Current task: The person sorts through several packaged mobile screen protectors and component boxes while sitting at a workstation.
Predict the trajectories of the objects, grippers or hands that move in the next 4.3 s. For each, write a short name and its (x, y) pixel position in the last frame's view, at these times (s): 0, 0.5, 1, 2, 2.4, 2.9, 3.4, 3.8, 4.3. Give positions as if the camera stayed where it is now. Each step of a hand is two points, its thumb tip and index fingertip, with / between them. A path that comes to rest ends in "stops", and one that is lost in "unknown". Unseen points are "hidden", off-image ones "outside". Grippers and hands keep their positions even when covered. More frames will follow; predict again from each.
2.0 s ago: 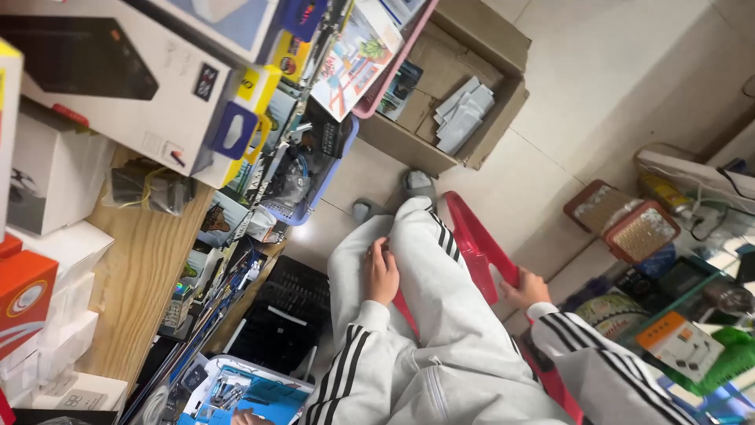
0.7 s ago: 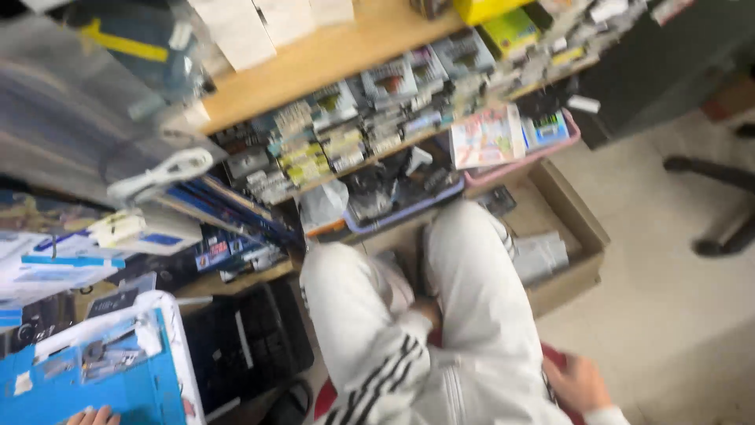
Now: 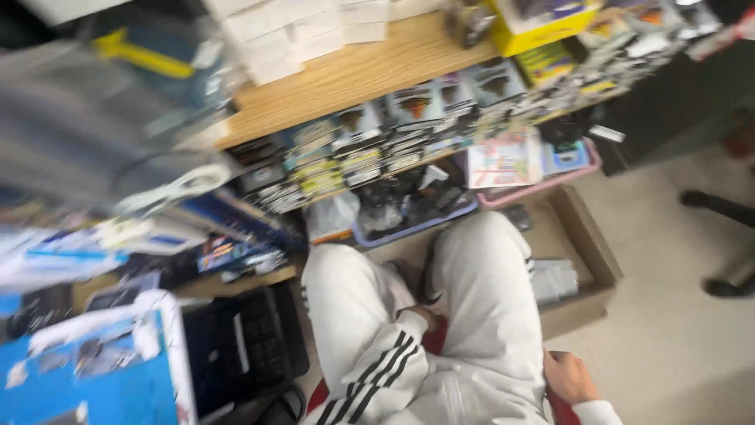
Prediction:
red plastic chair: (434, 338) (430, 335) (424, 337) (417, 331) stops
stack of white screen protector sleeves: (552, 281) (552, 281) (552, 281) (552, 281) (552, 281) (552, 281) (552, 281) (552, 281) (538, 296)
left hand: (116, 354)/(107, 351) outside (408, 293)/(399, 284) (253, 195)/(267, 209) (250, 202)/(254, 210) (259, 192)/(257, 185) (353, 242)/(331, 231) (367, 249)/(346, 231) (363, 249)/(347, 231)
right hand: (539, 342)/(550, 370) (538, 342)/(545, 362) (532, 338)/(543, 357) (520, 284)/(514, 286) (518, 281)/(516, 295) (517, 280)/(512, 294) (527, 295)/(537, 295) (544, 288)/(550, 260) (539, 310)/(533, 279)

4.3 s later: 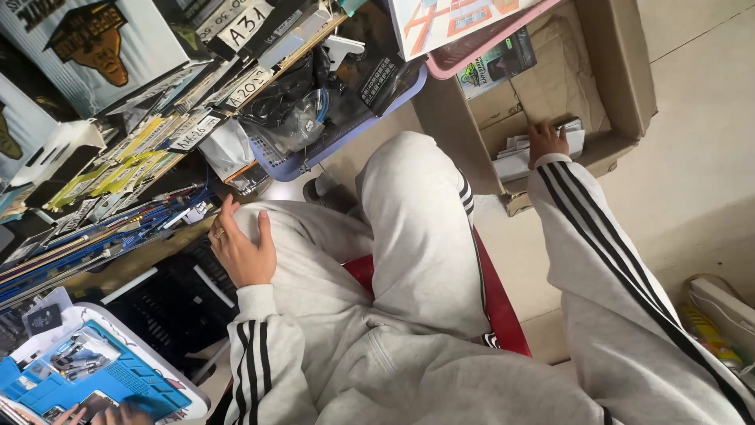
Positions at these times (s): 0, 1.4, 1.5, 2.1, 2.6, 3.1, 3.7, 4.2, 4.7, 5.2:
stack of white screen protector sleeves: (533, 150) (539, 150) (537, 150) (537, 152) (543, 135) (471, 253) (457, 331) (434, 338) (304, 341) (181, 394)
anti-static screen protector box: hidden (535, 148) (535, 148) (535, 148) (535, 148) (535, 148) (544, 134) (542, 115) (426, 251) (356, 320)
left hand: (263, 213)/(230, 197) (266, 209)/(240, 194) (266, 208)/(240, 193) (267, 209)/(243, 194) (273, 204)/(259, 187) (482, 243)/(469, 174) (456, 314)/(470, 278) (438, 326)/(452, 279) (284, 281)/(315, 232) (187, 327)/(197, 289)
right hand: (533, 167)/(529, 127) (530, 172)/(531, 152) (529, 173)/(532, 152) (531, 177)/(534, 146) (544, 151)/(558, 135) (468, 249)/(448, 237) (529, 163)/(541, 117) (515, 137)/(558, 99) (424, 287)/(430, 203) (349, 358)/(342, 274)

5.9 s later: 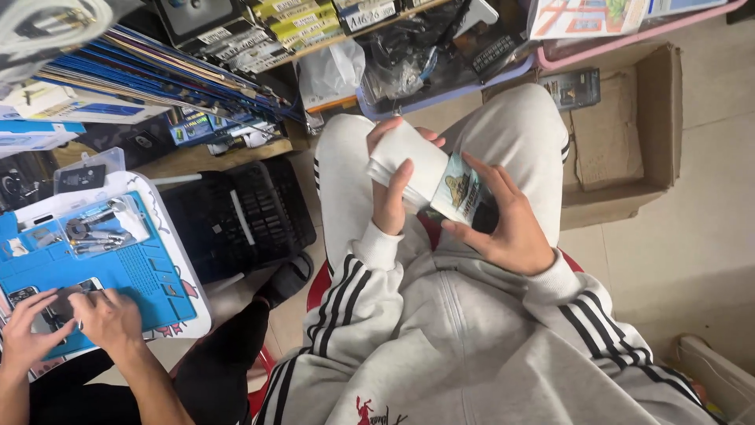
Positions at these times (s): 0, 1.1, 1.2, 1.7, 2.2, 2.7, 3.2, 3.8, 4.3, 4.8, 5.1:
anti-static screen protector box: (465, 196) (479, 174) (481, 171) (479, 175) (269, 102) (187, 65) (177, 58) (171, 2) stops
left hand: (413, 164)/(395, 123) (441, 167)/(445, 137) (446, 170)/(455, 144) (468, 180)/(465, 138) (237, 153)/(236, 139) (180, 131)/(179, 125) (187, 132)/(163, 132) (213, 46)/(226, 58) (375, 140)/(367, 122) (375, 135)/(373, 119) (376, 132)/(376, 120)
right hand: (444, 226)/(465, 155) (453, 204)/(500, 131) (454, 204)/(502, 132) (451, 205)/(494, 135) (484, 168)/(502, 141) (473, 168)/(480, 157) (480, 168)/(481, 158) (487, 166)/(485, 155) (561, 131)/(557, 137) (545, 94)/(545, 123) (541, 101)/(541, 117)

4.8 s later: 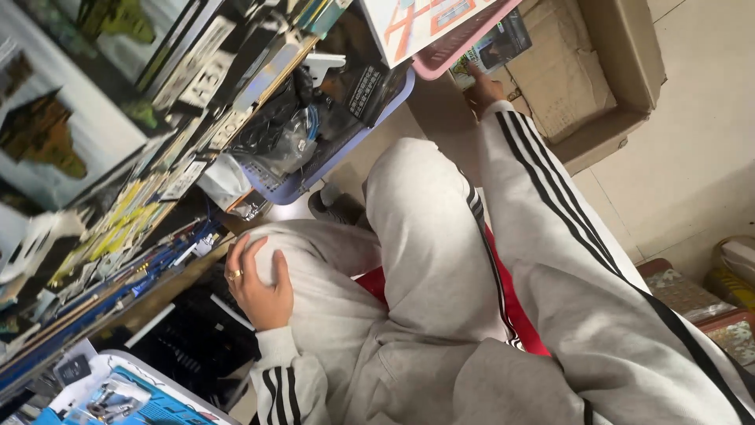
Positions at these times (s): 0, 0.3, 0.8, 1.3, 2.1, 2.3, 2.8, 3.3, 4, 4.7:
anti-static screen protector box with green sticker: (491, 50) (491, 50) (490, 46) (492, 46) (496, 48) (503, 61) (548, 86) (278, 337) (303, 299) (296, 356)
anti-static screen protector box with orange print: hidden hidden hidden hidden hidden hidden (608, 52) (229, 361) outside hidden
left hand: (277, 252)/(267, 239) (276, 251)/(268, 240) (277, 252)/(268, 241) (276, 252)/(270, 240) (276, 253)/(270, 241) (277, 254)/(271, 243) (276, 269)/(265, 258) (223, 382)/(235, 350) outside (256, 328)/(297, 273)
right hand: (466, 63)/(485, 84) (466, 69)/(477, 80) (481, 69)/(484, 77) (477, 56)/(480, 71) (472, 55)/(484, 61) (489, 62)/(508, 71) (557, 95)/(551, 96) (329, 309)/(323, 269) (329, 292)/(353, 237) (322, 324)/(326, 322)

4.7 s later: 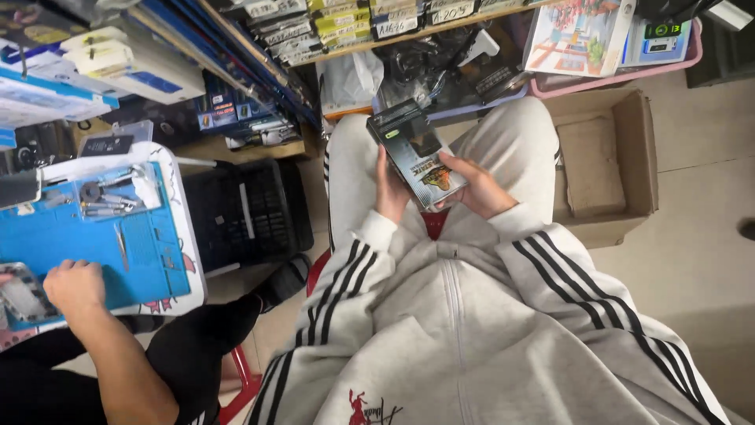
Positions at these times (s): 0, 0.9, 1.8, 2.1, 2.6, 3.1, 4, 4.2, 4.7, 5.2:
anti-static screen protector box with green sticker: (416, 155) (409, 161) (396, 169) (395, 168) (393, 172) (390, 172) (389, 167) stops
left hand: (378, 138)/(412, 135) (370, 154)/(375, 144) (407, 175)/(386, 137) (408, 169)/(386, 147) (402, 167)/(380, 154) (397, 161)/(379, 154) (392, 168)/(374, 148) (391, 172)/(377, 143) (393, 176)/(380, 137) (393, 176)/(387, 136)
right hand: (439, 152)/(423, 170) (433, 183)/(437, 167) (434, 191)/(434, 170) (436, 191)/(439, 176) (428, 193)/(438, 176) (427, 191)/(437, 176) (429, 198)/(433, 196) (439, 185)/(434, 192) (427, 190)/(433, 176) (433, 185)/(431, 176)

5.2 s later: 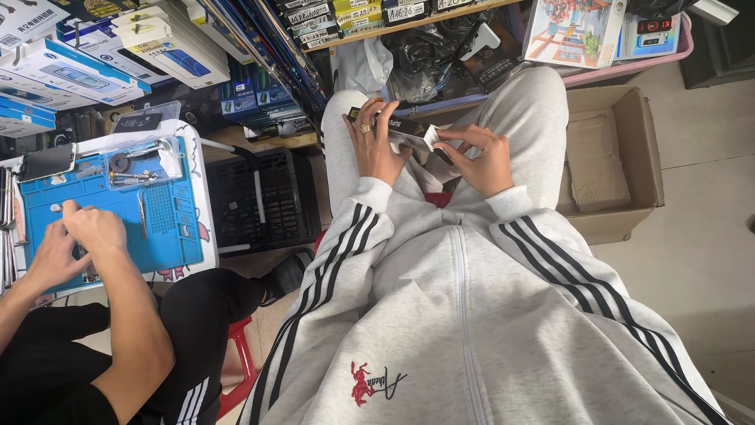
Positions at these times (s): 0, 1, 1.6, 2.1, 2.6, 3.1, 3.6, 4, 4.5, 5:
anti-static screen protector box with green sticker: (401, 129) (410, 139) (425, 123) (396, 116) (393, 102) (435, 162) (434, 143) (439, 139) (479, 100) (653, 124)
stack of white screen protector sleeves: hidden hidden (473, 130) (464, 126) (500, 79) (458, 124) (441, 137) (444, 140) (448, 138) (426, 124)
left hand: (402, 149)/(397, 103) (384, 176)/(413, 108) (416, 164)/(427, 95) (384, 165)/(397, 82) (404, 139)/(375, 92) (410, 133)/(424, 130) (429, 130)/(419, 114) (426, 137)/(415, 101) (428, 138)/(434, 143) (403, 128)/(420, 131)
right hand: (439, 142)/(438, 132) (437, 146)/(438, 154) (473, 120)/(448, 115) (470, 120)/(453, 113) (528, 92)/(512, 96) (485, 111)/(477, 108) (459, 120)/(463, 119) (470, 103)/(471, 115) (504, 96)/(498, 76) (677, 123)/(715, 124)

